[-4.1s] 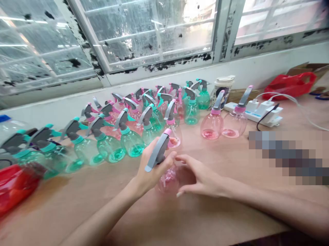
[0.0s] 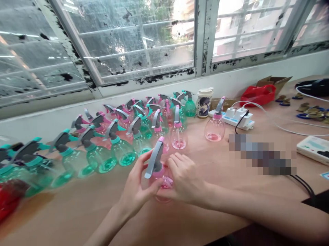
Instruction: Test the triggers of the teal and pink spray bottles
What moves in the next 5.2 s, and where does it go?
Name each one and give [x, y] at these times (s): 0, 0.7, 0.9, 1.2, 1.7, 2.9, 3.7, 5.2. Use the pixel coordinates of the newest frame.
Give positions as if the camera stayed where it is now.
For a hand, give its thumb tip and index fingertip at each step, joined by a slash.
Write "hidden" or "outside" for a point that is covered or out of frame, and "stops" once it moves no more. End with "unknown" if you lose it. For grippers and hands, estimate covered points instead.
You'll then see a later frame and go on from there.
pink spray bottle: [162, 176] [145, 181] [147, 175] [149, 170] stops
left hand: [161, 177]/[156, 151] [150, 167]/[155, 153] [150, 163]/[155, 154] [153, 159]/[157, 152] [155, 159]/[161, 145] [154, 158]/[161, 149] [153, 162]/[153, 161] [150, 161]/[146, 165]
right hand: [151, 189]/[163, 171] [164, 202]/[155, 174] [171, 179]/[165, 170] [170, 175]/[164, 167] stops

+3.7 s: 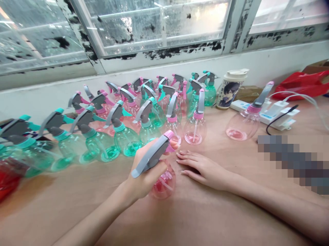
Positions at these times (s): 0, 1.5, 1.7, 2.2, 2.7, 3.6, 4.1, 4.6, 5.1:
left hand: [166, 161]/[165, 160] [162, 159]/[157, 165] [163, 158]/[159, 163] [166, 157]/[164, 163] [165, 160]/[168, 158] [165, 158]/[167, 153] [164, 158]/[165, 158] [161, 158]/[164, 159] [161, 156]/[164, 154]

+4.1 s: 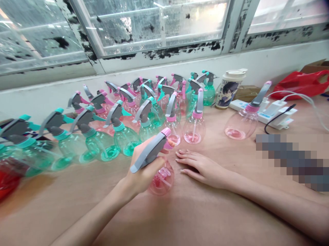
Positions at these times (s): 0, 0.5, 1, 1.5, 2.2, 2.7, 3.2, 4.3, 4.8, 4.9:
pink spray bottle: [159, 168] [158, 167] [159, 166] [159, 166] [158, 166] [159, 169] [202, 162] [219, 120] stops
pink spray bottle: [243, 119] [243, 119] [243, 119] [243, 119] [243, 119] [243, 119] [243, 119] [243, 119] [238, 113] [238, 113]
left hand: [163, 157]/[164, 157] [160, 157]/[163, 158] [160, 155]/[163, 153] [161, 156]/[159, 156] [166, 149]/[161, 156] [168, 148]/[168, 141] [182, 174]/[176, 152] [174, 177]/[178, 163] unknown
right hand: [182, 172]/[174, 162] [182, 172]/[175, 161] [183, 172]/[174, 162] [183, 172]/[175, 161] [182, 174]/[175, 161] [156, 205]/[160, 157] [194, 183]/[203, 151] [242, 119]/[243, 117] [236, 110]/[242, 105] [236, 110]/[242, 105]

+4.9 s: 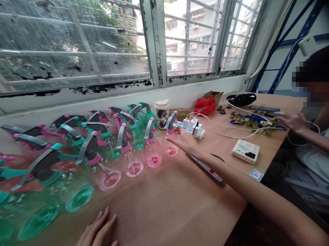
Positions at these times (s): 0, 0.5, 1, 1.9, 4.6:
pink spray bottle: [171, 139] [174, 169] outside outside outside
right hand: [166, 138]/[171, 132] [167, 172]/[172, 158] outside outside/[87, 243] outside/[96, 230]

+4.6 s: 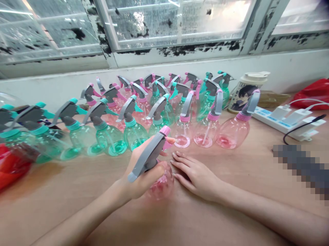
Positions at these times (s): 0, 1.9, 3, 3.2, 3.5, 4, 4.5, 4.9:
pink spray bottle: [158, 172] [158, 173] [157, 172] [157, 173] [158, 173] [157, 175] [158, 174] [174, 189]
left hand: [165, 162]/[177, 147] [169, 158]/[175, 140] [162, 159]/[170, 148] [164, 159]/[170, 141] [163, 159]/[167, 151] [163, 159]/[167, 146] [163, 154]/[169, 146] [177, 161]/[179, 144]
right hand: [177, 175]/[171, 163] [177, 175]/[169, 163] [176, 176]/[170, 163] [176, 176]/[170, 163] [176, 176]/[170, 163] [176, 176]/[170, 163] [179, 193]/[168, 165] [157, 211]/[162, 167]

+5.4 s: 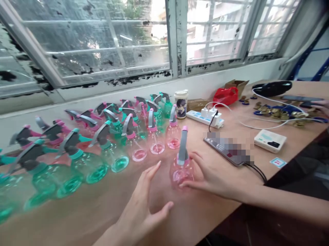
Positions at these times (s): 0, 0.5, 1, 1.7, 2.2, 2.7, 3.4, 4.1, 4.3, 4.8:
pink spray bottle: [182, 166] [193, 130] [189, 126] [189, 130] stops
teal spray bottle: outside outside outside outside outside outside outside [121, 201] [119, 204] [115, 195]
left hand: [166, 199]/[160, 164] [165, 186]/[167, 174] [165, 175]/[168, 170] [90, 220]/[94, 212] outside unknown
right hand: [182, 184]/[181, 160] [190, 136]/[193, 125] [189, 133]/[189, 119] [150, 175]/[147, 153] unknown

